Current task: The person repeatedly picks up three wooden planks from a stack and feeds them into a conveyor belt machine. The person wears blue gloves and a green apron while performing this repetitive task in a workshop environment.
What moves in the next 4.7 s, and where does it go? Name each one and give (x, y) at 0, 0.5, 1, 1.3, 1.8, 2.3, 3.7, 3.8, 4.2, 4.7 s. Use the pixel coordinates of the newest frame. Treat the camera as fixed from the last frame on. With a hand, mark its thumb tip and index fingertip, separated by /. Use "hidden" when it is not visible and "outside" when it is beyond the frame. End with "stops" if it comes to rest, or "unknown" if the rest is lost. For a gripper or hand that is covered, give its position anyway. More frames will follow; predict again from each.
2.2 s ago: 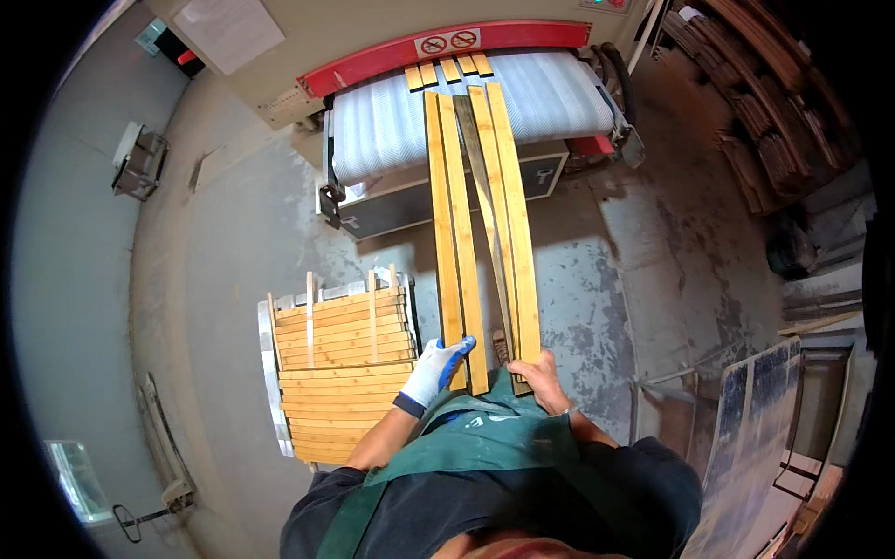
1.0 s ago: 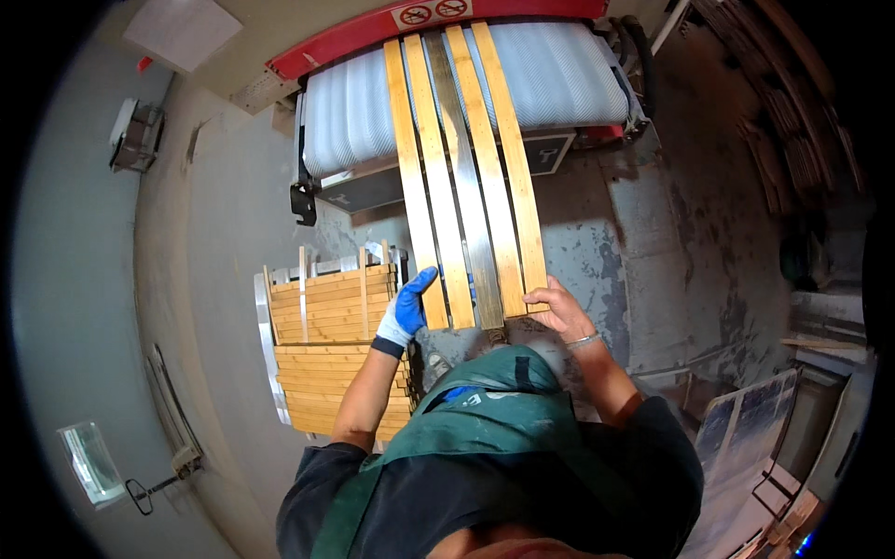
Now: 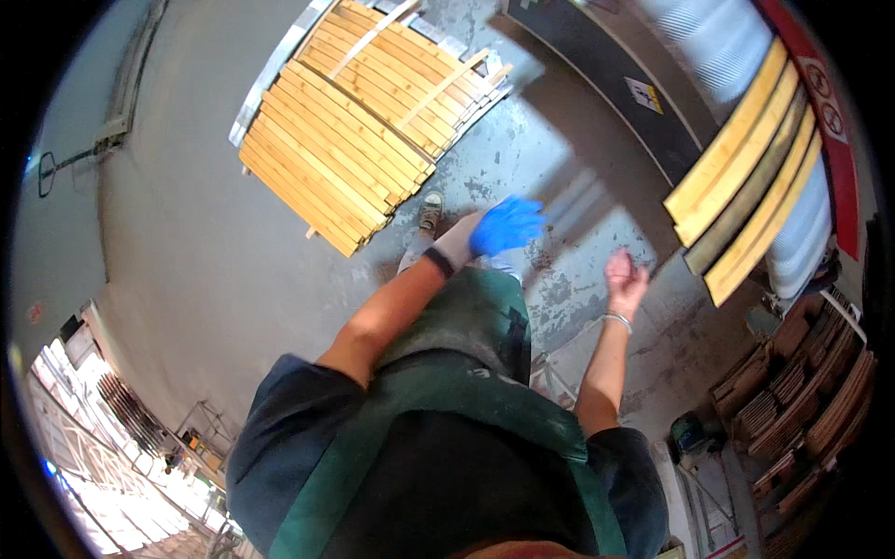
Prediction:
bundle of wooden planks: (361, 112) (349, 100) (329, 122) (353, 175) (501, 253) (708, 362) (734, 242) (736, 233) (740, 205) (734, 180)
left hand: (514, 207)/(542, 208) (348, 265)/(365, 263) (385, 193)/(405, 192) (415, 189)/(431, 191) (476, 181)/(489, 190) (612, 262)/(617, 238) (579, 213)/(589, 213) (589, 212)/(599, 212) (628, 191)/(636, 198) (639, 163)/(656, 179)
right hand: (645, 262)/(628, 249) (419, 161)/(443, 152) (448, 209)/(465, 212) (450, 303)/(469, 314) (454, 347)/(503, 323) (503, 354)/(514, 334) (626, 331)/(635, 292) (633, 322)/(639, 284) (660, 307)/(670, 264) (724, 304)/(703, 252)

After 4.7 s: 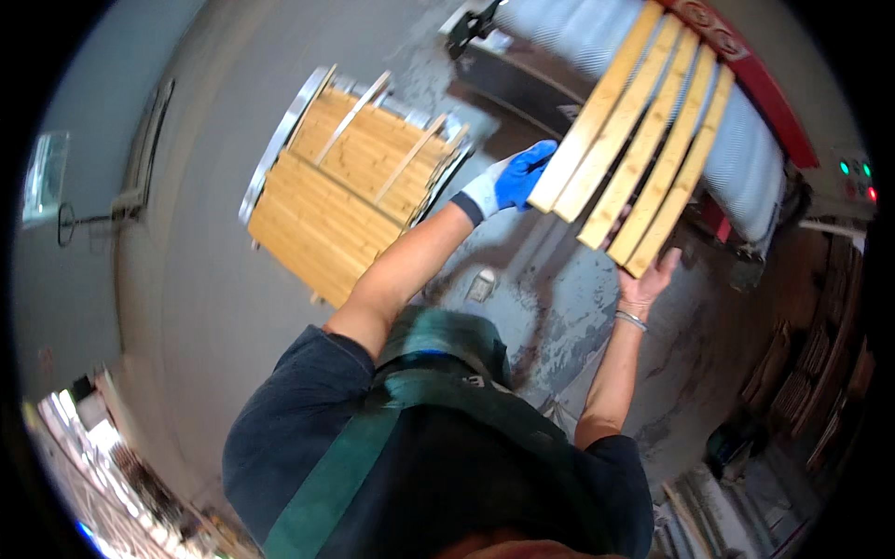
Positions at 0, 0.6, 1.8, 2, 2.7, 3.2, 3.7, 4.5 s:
bundle of wooden planks: (646, 140) (685, 56) (685, 56) (685, 56) (685, 56) (685, 56) (685, 56) hidden
bundle of wooden planks: hidden (343, 191) (375, 264) (386, 238) (577, 218) (606, 201) (614, 176) (636, 146)
left hand: (545, 153)/(570, 164) (373, 306)/(390, 304) (389, 260)/(407, 269) (392, 241)/(413, 252) (487, 289)/(504, 277) (502, 285)/(477, 297) (496, 244)/(511, 245) (535, 185)/(550, 191)
right hand: (678, 253)/(641, 215) (443, 242)/(452, 244) (414, 365)/(439, 369) (418, 372)/(448, 352) (468, 344)/(481, 327) (509, 327)/(518, 317) (543, 301)/(553, 286) (596, 268)/(597, 245)

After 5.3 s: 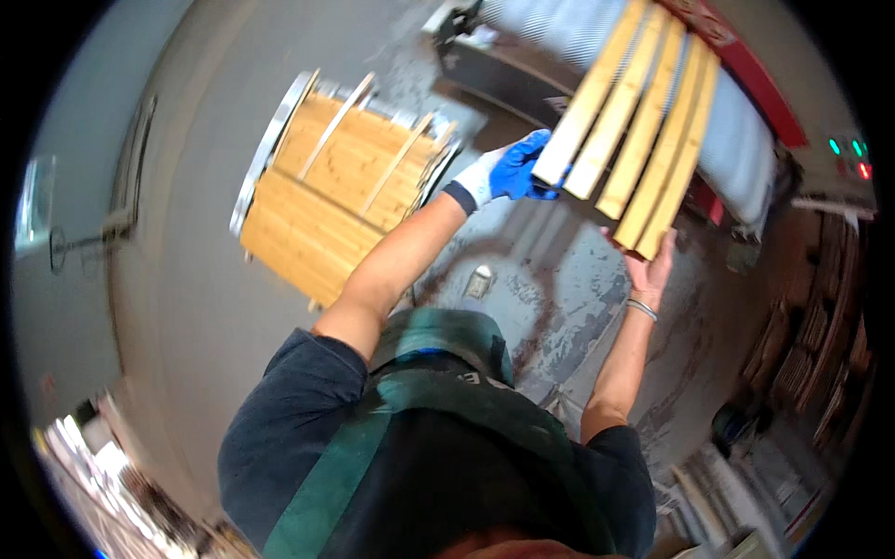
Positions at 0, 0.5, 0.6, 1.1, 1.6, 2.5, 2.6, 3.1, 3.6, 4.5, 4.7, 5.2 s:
bundle of wooden planks: (636, 129) (678, 48) (678, 48) (678, 48) (678, 48) (678, 48) (678, 48) (678, 48) (678, 48) hidden hidden hidden
bundle of wooden planks: hidden (327, 208) (327, 208) (316, 207) (329, 264) (551, 239) (568, 258) (600, 226) (624, 201) (645, 152) (641, 141) (638, 129)
left hand: (538, 132)/(566, 152) (362, 310)/(381, 308) (347, 322)/(364, 321) (350, 337)/(355, 331) (376, 257)/(397, 264) (516, 246)/(539, 225) (526, 250)/(541, 227) (504, 292)/(490, 296) (498, 272)/(510, 258) (538, 184)/(552, 191) (546, 170)/(562, 176) (563, 135)/(587, 147)
right hand: (672, 231)/(649, 207) (468, 255)/(469, 259) (427, 250)/(438, 251) (393, 250)/(411, 241) (419, 344)/(448, 347) (455, 366)/(466, 346) (460, 363)/(467, 347) (512, 341)/(516, 333) (535, 311)/(545, 295) (637, 274)/(616, 244) (648, 262)/(626, 232) (677, 239)/(655, 211)

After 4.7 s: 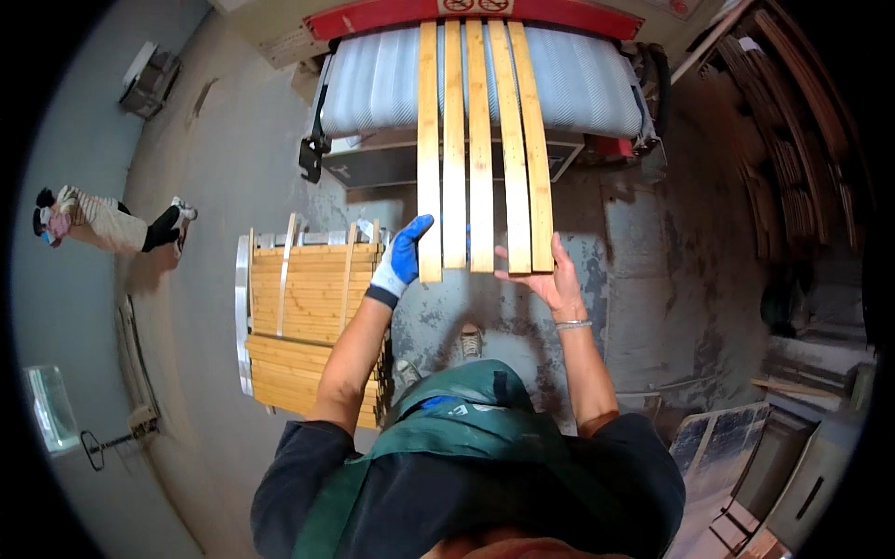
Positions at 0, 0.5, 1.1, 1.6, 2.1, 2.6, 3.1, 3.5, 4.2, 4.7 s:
bundle of wooden planks: (481, 143) (488, 132) (477, 43) (477, 43) (477, 43) (477, 43) (477, 43) (477, 43) (477, 43) hidden
bundle of wooden planks: hidden hidden (314, 352) (307, 350) (329, 373) (329, 338) (456, 251) (477, 225) (486, 184) (492, 157)
left hand: (427, 218)/(446, 214) (424, 183)/(449, 178) (372, 446)/(383, 438) (398, 462)/(402, 456) (351, 366)/(371, 357) (354, 345)/(374, 344) (434, 285)/(446, 273) (450, 338)/(449, 337) (434, 288)/(451, 286) (433, 245)/(450, 242)
right hand: (558, 232)/(524, 222) (577, 194)/(546, 186) (415, 341)/(424, 340) (376, 355)/(389, 344) (412, 390)/(431, 392) (442, 434)/(450, 396) (446, 398)/(450, 384) (474, 358)/(475, 352) (500, 305)/(505, 293) (547, 253)/(525, 250)

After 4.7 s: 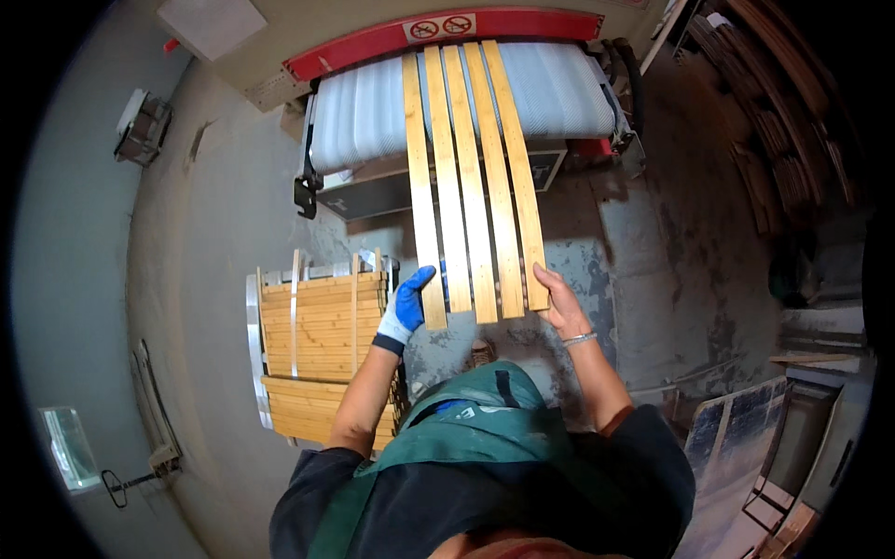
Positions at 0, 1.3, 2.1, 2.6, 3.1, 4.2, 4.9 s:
bundle of wooden planks: (474, 179) (521, 97) (521, 97) (521, 97) (521, 97) (521, 97) hidden
bundle of wooden planks: hidden (317, 393) (320, 382) (318, 371) (330, 377) (342, 294) (445, 249)
stacked layer of wooden planks: (310, 409) (310, 409) (325, 402) (326, 392) (326, 404) (322, 411) (322, 411)
left hand: (427, 270)/(443, 265) (377, 424)/(386, 418) (356, 449)/(367, 447) (380, 428)/(390, 424) (385, 436)/(398, 440) (419, 337)/(425, 330) (449, 380)/(458, 362)
right hand: (536, 264)/(516, 264) (514, 306)/(510, 322) (362, 391)/(367, 380) (366, 359)/(373, 351) (397, 374)/(410, 366) (464, 413)/(464, 386) (465, 359)/(466, 356)

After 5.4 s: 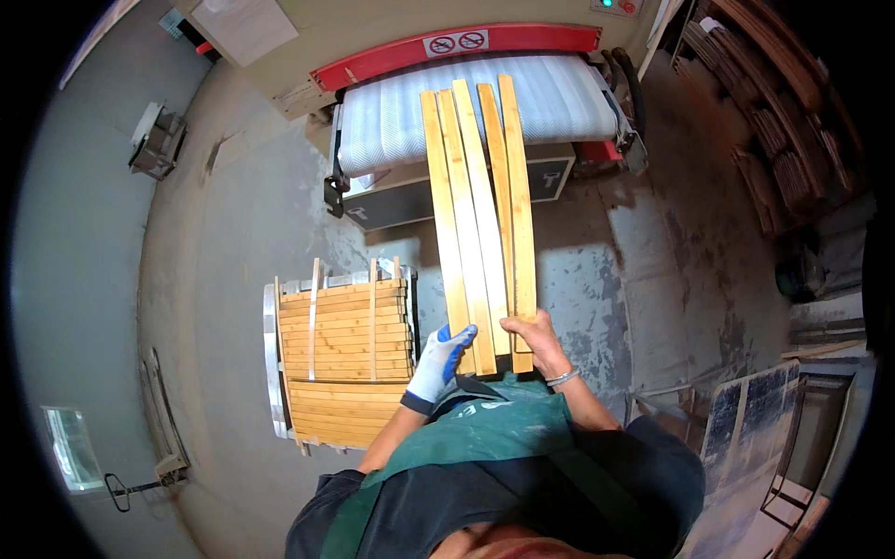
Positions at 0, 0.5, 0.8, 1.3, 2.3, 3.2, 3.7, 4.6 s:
bundle of wooden planks: (482, 221) (481, 198) (480, 179) (477, 163) (461, 90) stops
bundle of wooden planks: hidden hidden hidden hidden (361, 393) (412, 402) (385, 330) (482, 237)
left hand: (471, 328)/(473, 329) (437, 297)/(457, 291) (434, 276)/(454, 271) (428, 241)/(451, 234) (423, 470)/(435, 461) (389, 398)/(409, 386) (366, 345)/(396, 338) (472, 347)/(469, 360)
right hand: (503, 322)/(506, 315) (517, 290)/(510, 281) (529, 266)/(516, 249) (559, 204)/(515, 209) (438, 383)/(448, 372) (447, 428)/(476, 409) (482, 434)/(487, 396) (499, 370)/(500, 362)

